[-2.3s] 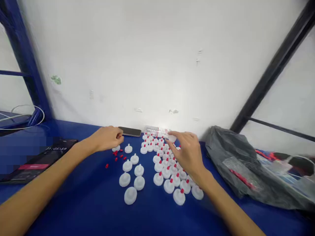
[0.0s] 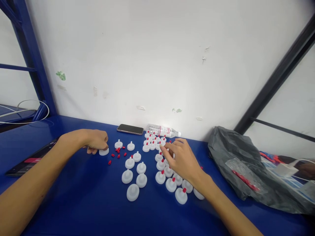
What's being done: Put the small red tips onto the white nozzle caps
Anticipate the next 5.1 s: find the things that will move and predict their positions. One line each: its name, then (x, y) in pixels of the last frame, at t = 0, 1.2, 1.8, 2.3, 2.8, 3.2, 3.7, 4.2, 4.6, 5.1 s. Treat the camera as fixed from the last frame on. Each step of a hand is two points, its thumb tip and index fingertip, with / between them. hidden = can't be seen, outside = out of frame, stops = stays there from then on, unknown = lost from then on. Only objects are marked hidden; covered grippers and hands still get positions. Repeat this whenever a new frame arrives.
white nozzle cap: (104, 151) (110, 160) (110, 150) stops
white nozzle cap: hidden hidden (156, 156) (157, 152) (157, 146) (159, 148) (171, 138) (157, 151) (156, 151) (110, 142)
small red tip: hidden hidden (160, 151) (152, 152) (149, 143) hidden hidden hidden hidden hidden
left hand: (107, 153)/(104, 151) (114, 161)/(109, 160) (126, 137)/(113, 142) (155, 162)/(156, 155) (157, 148)/(155, 145) (155, 147)/(147, 156) (136, 144)/(126, 147) (155, 146)/(154, 145) (155, 151)/(153, 153) (106, 143)/(106, 145)
right hand: (160, 147)/(163, 157) (153, 161)/(159, 165) (157, 153)/(155, 151) (155, 154)/(149, 149) (154, 156)/(153, 137) (152, 151)/(150, 144) (167, 140)/(167, 134) (151, 156)/(152, 143) (150, 156)/(152, 146) (164, 148)/(161, 150)

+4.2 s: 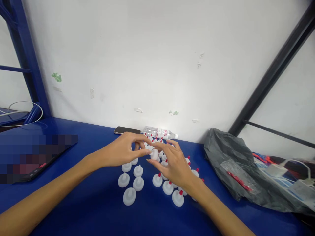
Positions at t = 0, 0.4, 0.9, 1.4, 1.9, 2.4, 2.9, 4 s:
white nozzle cap: (154, 154) (153, 153) (107, 145) (89, 161) (103, 162) stops
white nozzle cap: (157, 159) (157, 159) (157, 159) (157, 159) (157, 161) (156, 155) (142, 178) (147, 171)
left hand: (152, 149)/(152, 148) (152, 154)/(150, 156) (103, 145)/(103, 147) (92, 155)/(90, 162) (103, 156)/(102, 161) unknown
right hand: (148, 158)/(150, 146) (147, 159)/(150, 149) (161, 150)/(158, 152) (159, 155)/(156, 157) (156, 158)/(156, 157) (155, 152)/(156, 154) (141, 178)/(139, 176) (141, 179)/(139, 165)

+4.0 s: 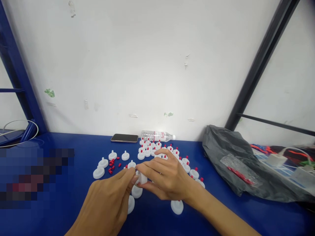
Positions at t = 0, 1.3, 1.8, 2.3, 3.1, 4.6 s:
white nozzle cap: (141, 177) (116, 170) hidden hidden (96, 185) (96, 185)
white nozzle cap: (156, 184) (156, 184) (158, 184) (143, 170) (144, 174) (169, 139)
small red tip: (158, 178) (158, 178) (159, 177) (152, 176) (136, 172) hidden
left hand: (129, 177)/(132, 191) (110, 172)/(113, 173) unknown
right hand: (136, 185)/(134, 172) (146, 166)/(146, 163) (154, 185)/(158, 183) (146, 170)/(145, 175) (139, 178)/(137, 162) (168, 140)/(169, 138)

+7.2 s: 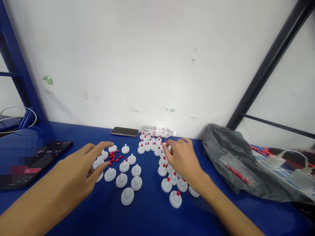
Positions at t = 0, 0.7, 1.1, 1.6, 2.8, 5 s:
white nozzle cap: (157, 152) (156, 154) (153, 155) (143, 172) (161, 145) hidden
right hand: (165, 145)/(165, 151) (157, 151)/(157, 154) (149, 157)/(148, 156) (132, 184)/(135, 164) (158, 148)/(157, 143) (149, 160)/(147, 162)

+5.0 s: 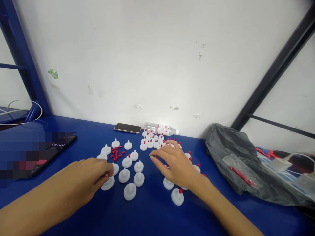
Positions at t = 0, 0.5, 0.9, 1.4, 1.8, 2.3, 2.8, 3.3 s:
white nozzle cap: (168, 183) (168, 183) (158, 176) (142, 169) (148, 167) (150, 168) (148, 162) (163, 146)
small red tip: (171, 177) (171, 177) (161, 171) (149, 168) (145, 158) (142, 166) hidden hidden
right hand: (152, 157)/(150, 159) (158, 169)/(166, 173) (159, 178)/(158, 180) (147, 187)/(141, 160) (150, 171)/(144, 164) (149, 168)/(142, 162) (157, 160)/(149, 155) (162, 148)/(158, 143)

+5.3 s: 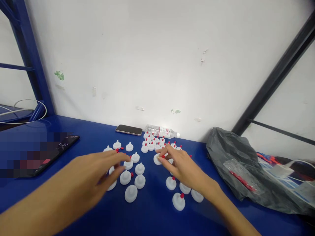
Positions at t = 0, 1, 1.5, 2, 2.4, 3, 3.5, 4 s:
white nozzle cap: (158, 159) (152, 168) (186, 135) (161, 156) (147, 168) (121, 157) (121, 161) (118, 161)
small red tip: (163, 156) (139, 156) (120, 156) hidden hidden hidden hidden hidden
right hand: (158, 159)/(159, 162) (148, 177)/(146, 161) (179, 135)/(183, 130) (156, 161)/(157, 150) (144, 184)/(146, 161) (156, 166)/(149, 157) stops

